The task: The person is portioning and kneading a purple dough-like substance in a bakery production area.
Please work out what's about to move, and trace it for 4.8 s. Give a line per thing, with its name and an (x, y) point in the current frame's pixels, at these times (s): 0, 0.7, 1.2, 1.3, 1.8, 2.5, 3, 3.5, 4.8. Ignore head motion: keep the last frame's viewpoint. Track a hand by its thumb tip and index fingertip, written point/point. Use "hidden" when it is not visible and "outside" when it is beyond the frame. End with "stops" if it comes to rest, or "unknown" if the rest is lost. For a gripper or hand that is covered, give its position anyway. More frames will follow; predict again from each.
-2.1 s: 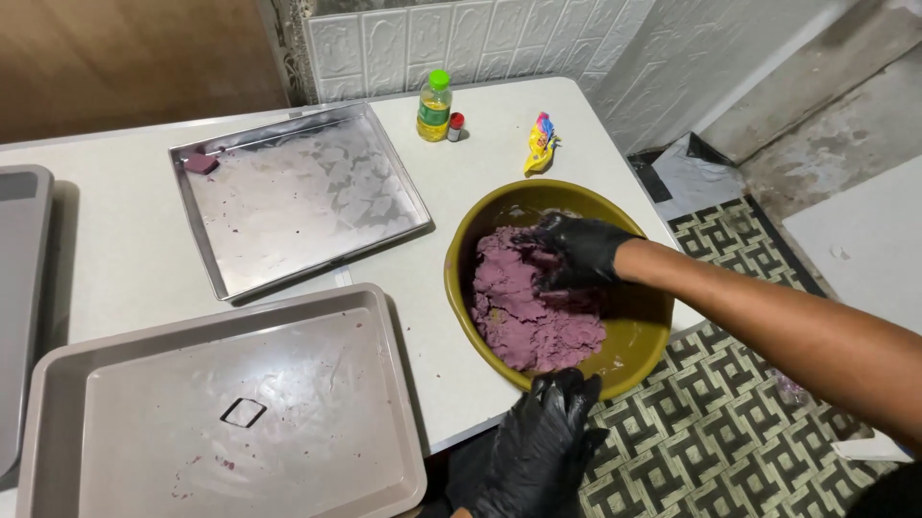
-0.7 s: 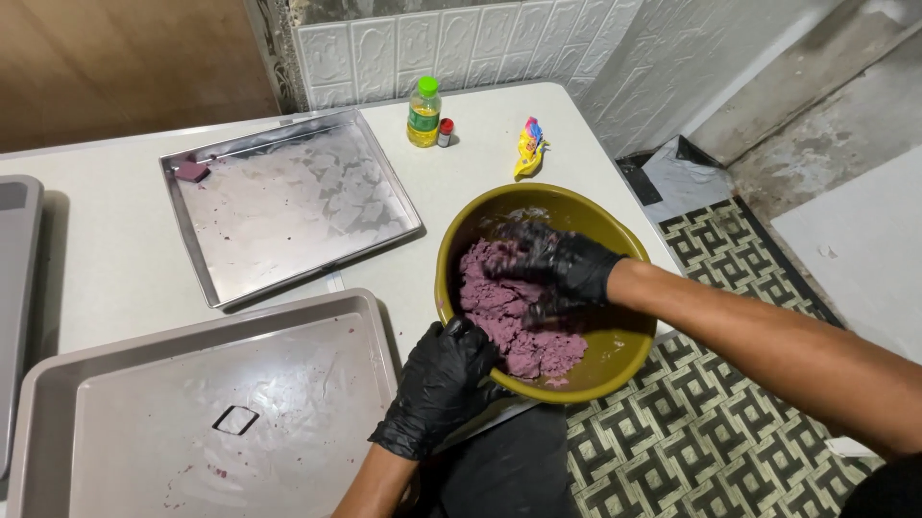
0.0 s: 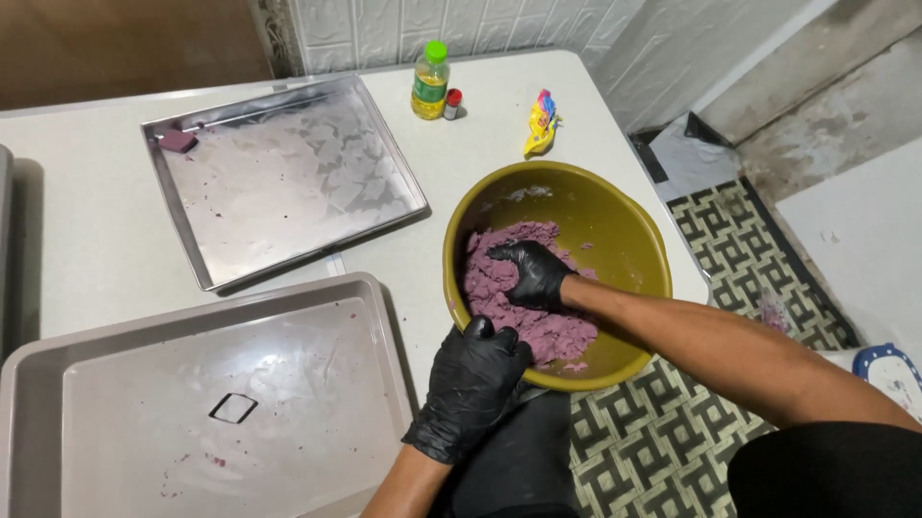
olive green mixing bowl: (558, 275) (548, 272) (542, 252) (540, 254) (538, 257) (538, 258) (537, 260) (536, 253) (533, 250)
purple dough: (524, 294) (521, 287) (518, 272) (513, 276) (508, 271) (509, 275) (507, 274) (506, 272) (506, 265)
left hand: (515, 358)/(514, 358) (518, 366)/(514, 359) (503, 348)/(516, 346) (511, 356)/(522, 349) (508, 332)/(488, 338) (514, 356)/(502, 344) (508, 350)/(501, 343) (512, 344)/(505, 350) (518, 325)/(508, 340)
right hand: (513, 287)/(485, 248) (501, 297)/(481, 215) (477, 288)/(455, 255) (481, 259)/(469, 227) (539, 324)/(521, 253) (519, 291)/(502, 252) (505, 320)/(453, 307) (474, 289)/(444, 248) (459, 301)/(445, 249)

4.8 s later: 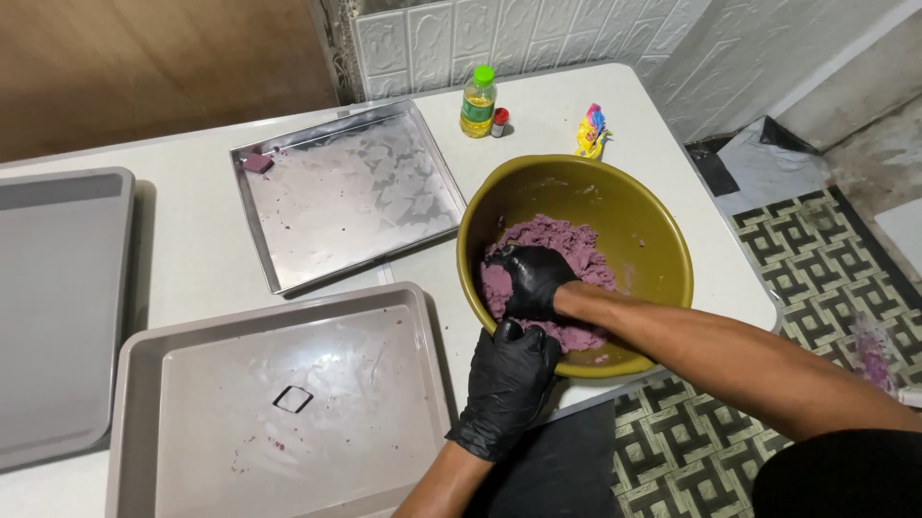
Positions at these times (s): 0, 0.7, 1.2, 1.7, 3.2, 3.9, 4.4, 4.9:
olive green mixing bowl: (575, 266) (582, 310) (567, 292) (558, 295) (546, 276) (539, 260) (530, 276) (570, 334)
purple dough: (550, 281) (551, 319) (539, 308) (522, 303) (523, 293) (522, 283) (506, 294) (524, 287)
left hand: (556, 341)/(546, 355) (543, 390)/(538, 387) (534, 386)/(531, 382) (537, 400)/(539, 390) (524, 366)/(523, 370) (519, 355)/(520, 359) (499, 372)/(504, 379) (500, 414)/(508, 377)
right hand: (502, 313)/(490, 262) (588, 360)/(525, 282) (541, 324)/(501, 286) (521, 332)/(502, 263) (524, 316)/(500, 217) (465, 273)/(457, 255) (529, 352)/(471, 305) (513, 330)/(477, 278)

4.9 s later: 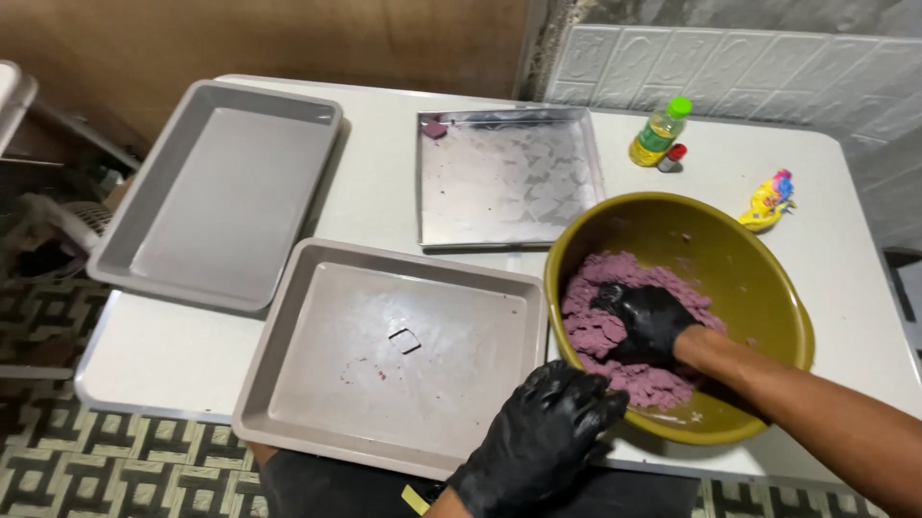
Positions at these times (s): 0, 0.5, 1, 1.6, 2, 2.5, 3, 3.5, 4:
olive green mixing bowl: (678, 317) (678, 317) (678, 317) (678, 317) (585, 362) (569, 360) (528, 353) (490, 370) (488, 346)
purple dough: (634, 328) (660, 388) (688, 362) (597, 375) (535, 374) (549, 370) (513, 351) (485, 370) (477, 351)
beige baking tray: (398, 355) (398, 380) (294, 304) (180, 219) (175, 213) (187, 202) stops
left hand: (595, 435)/(617, 403) (434, 471)/(446, 465) unknown
right hand: (607, 365)/(588, 303) (639, 407)/(617, 347) (648, 380)/(647, 315) (583, 402)/(554, 348) (530, 415)/(490, 352) (536, 399)/(495, 359) (499, 369)/(483, 300) (467, 396)/(425, 347) (455, 378)/(444, 307)

